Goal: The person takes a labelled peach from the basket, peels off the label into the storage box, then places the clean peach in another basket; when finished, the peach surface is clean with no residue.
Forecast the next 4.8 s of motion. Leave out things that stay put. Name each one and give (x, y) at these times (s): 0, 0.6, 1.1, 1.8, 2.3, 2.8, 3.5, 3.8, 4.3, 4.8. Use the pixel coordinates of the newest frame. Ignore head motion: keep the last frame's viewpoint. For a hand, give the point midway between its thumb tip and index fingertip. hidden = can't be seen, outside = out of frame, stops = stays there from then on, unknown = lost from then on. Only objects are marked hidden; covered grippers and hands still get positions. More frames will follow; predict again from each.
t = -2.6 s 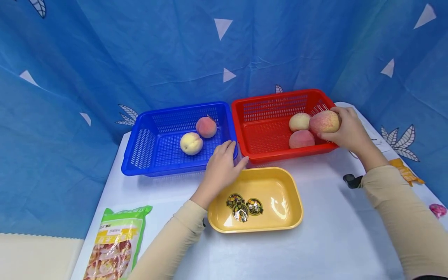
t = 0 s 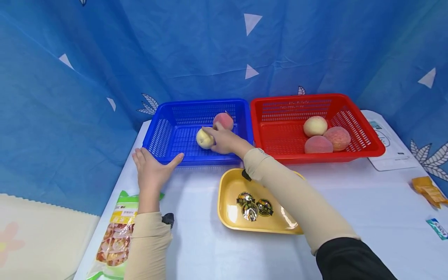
yellow peach with pink blush: (205, 138) (211, 143) (212, 143) (219, 135) (234, 138) (239, 142) (244, 145) (246, 147) stops
round black and gold label: hidden hidden hidden (210, 131) (226, 135) (231, 141) (237, 146) (238, 148) stops
right hand: (205, 138) (208, 140) (209, 139) (214, 133) (232, 136) (237, 142) (242, 146) (244, 148) stops

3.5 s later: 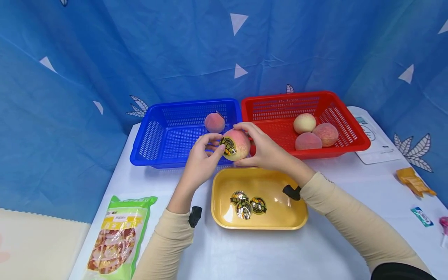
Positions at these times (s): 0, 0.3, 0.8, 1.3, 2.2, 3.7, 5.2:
yellow peach with pink blush: (236, 145) (239, 148) (239, 147) (240, 147) (267, 138) (295, 129) (262, 136)
round black and gold label: (228, 145) (230, 148) (231, 147) (230, 149) (251, 162) (280, 206) (280, 206)
left hand: (223, 143) (223, 143) (223, 145) (225, 146) (249, 160) (248, 148) (176, 146)
right hand: (234, 146) (235, 147) (236, 148) (237, 148) (260, 140) (285, 129) (230, 123)

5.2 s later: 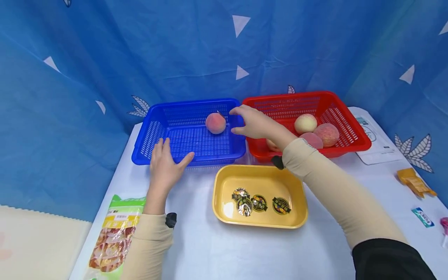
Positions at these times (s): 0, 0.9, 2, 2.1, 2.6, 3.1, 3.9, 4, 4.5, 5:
rosy pink peach: (216, 123) (213, 124) (209, 134) (210, 135) (206, 131) (213, 130) (223, 139) (223, 139) (225, 140) (227, 140)
round black and gold label: hidden hidden (204, 132) (204, 133) (201, 129) (209, 128) (218, 140) (219, 140) (219, 143) (222, 143)
right hand: (231, 122) (212, 125) (206, 132) (207, 132) (205, 130) (213, 129) (222, 139) (222, 140) (223, 142) (225, 142)

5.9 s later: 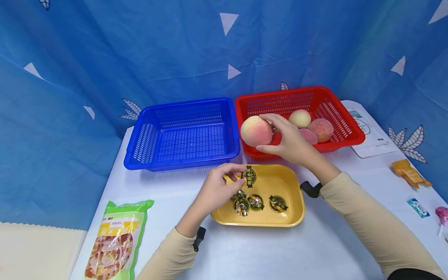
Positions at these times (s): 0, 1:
rosy pink peach: (256, 132) (285, 125)
round black and gold label: (249, 177) (260, 202)
left hand: (246, 177) (256, 177)
right hand: (257, 132) (286, 124)

